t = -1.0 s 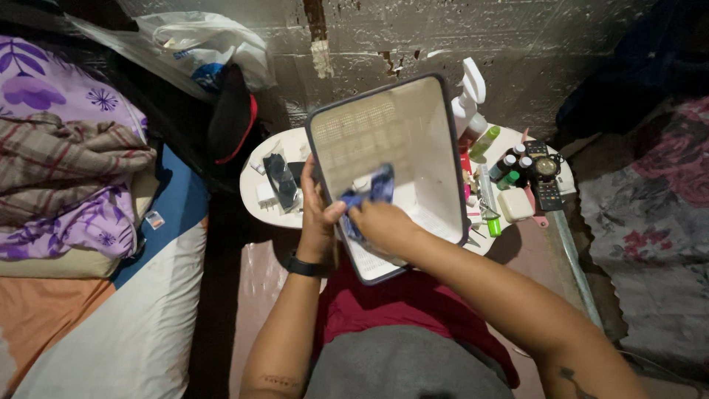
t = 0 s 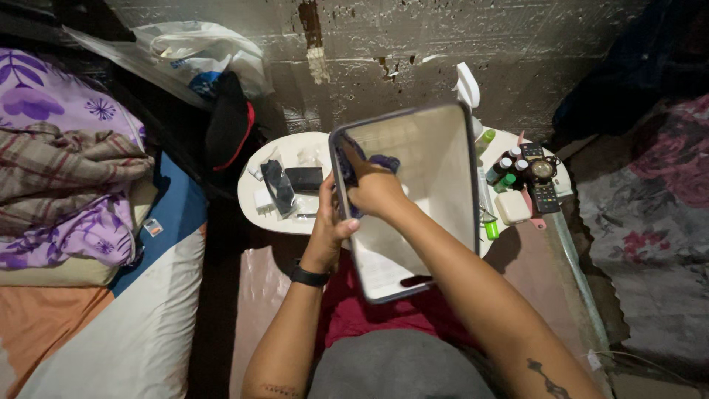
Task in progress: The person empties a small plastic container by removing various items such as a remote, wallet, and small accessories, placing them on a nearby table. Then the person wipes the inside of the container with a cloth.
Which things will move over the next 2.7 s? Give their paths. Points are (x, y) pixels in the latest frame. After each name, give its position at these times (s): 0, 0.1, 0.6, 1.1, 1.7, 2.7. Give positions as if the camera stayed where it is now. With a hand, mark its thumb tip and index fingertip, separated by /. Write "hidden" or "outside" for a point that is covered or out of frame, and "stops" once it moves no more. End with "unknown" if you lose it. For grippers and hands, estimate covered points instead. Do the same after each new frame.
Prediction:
white plastic basket with grey rim: (408, 199) (403, 199) (374, 188) (388, 200) (386, 190) (372, 169)
blue cloth: (361, 173) (357, 175) (346, 202) (346, 175) (354, 181) (362, 184)
left hand: (358, 225)/(337, 171) (353, 225)/(336, 171) (324, 219)/(308, 164) (335, 230)/(324, 172) (336, 218)/(315, 155) (346, 215)/(303, 135)
right hand: (352, 188)/(348, 150) (355, 191)/(346, 141) (358, 205)/(351, 189) (354, 186)/(336, 143) (374, 187)/(362, 174) (365, 214)/(366, 201)

